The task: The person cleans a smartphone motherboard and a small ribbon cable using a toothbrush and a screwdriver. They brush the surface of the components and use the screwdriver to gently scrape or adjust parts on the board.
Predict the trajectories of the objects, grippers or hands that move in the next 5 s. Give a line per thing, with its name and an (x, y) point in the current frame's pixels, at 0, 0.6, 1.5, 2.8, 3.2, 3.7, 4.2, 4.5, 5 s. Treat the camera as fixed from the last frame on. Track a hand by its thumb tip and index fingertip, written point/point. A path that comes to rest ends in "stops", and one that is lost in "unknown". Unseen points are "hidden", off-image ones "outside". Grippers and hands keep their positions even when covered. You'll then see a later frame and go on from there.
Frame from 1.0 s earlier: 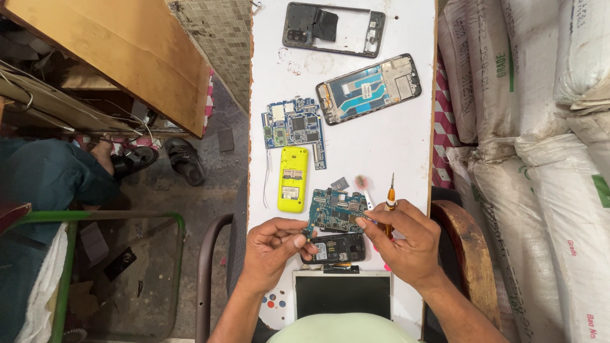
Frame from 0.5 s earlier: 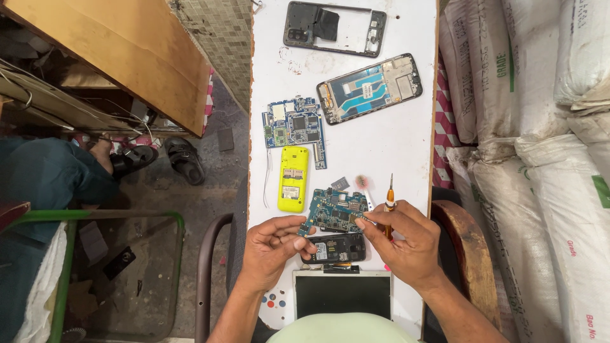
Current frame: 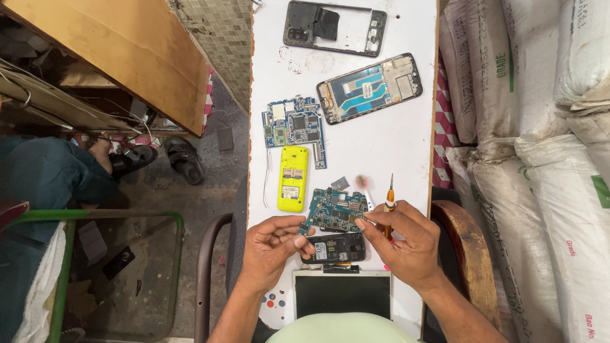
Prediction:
left hand: (301, 239)/(303, 221) (301, 240)/(302, 221) (300, 239)/(302, 222) (303, 241)/(303, 224) (306, 243)/(303, 228) (307, 240)/(302, 231) (299, 233)/(291, 229) (299, 233)/(291, 232) (312, 240)/(303, 237)

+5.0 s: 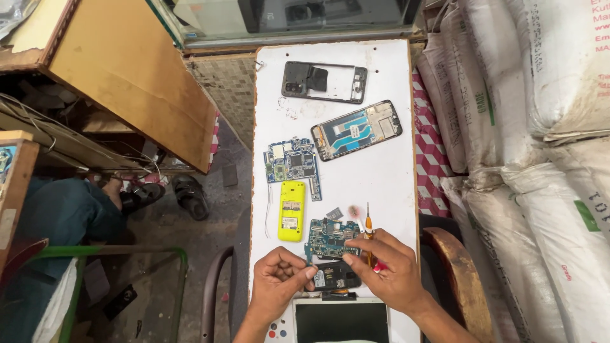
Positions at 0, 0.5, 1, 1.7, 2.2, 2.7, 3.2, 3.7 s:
orange precision screwdriver: (369, 232) (367, 234) (366, 235) (360, 244) (365, 239) stops
left hand: (310, 270)/(302, 267) (310, 272)/(305, 242) (309, 272)/(306, 246) stops

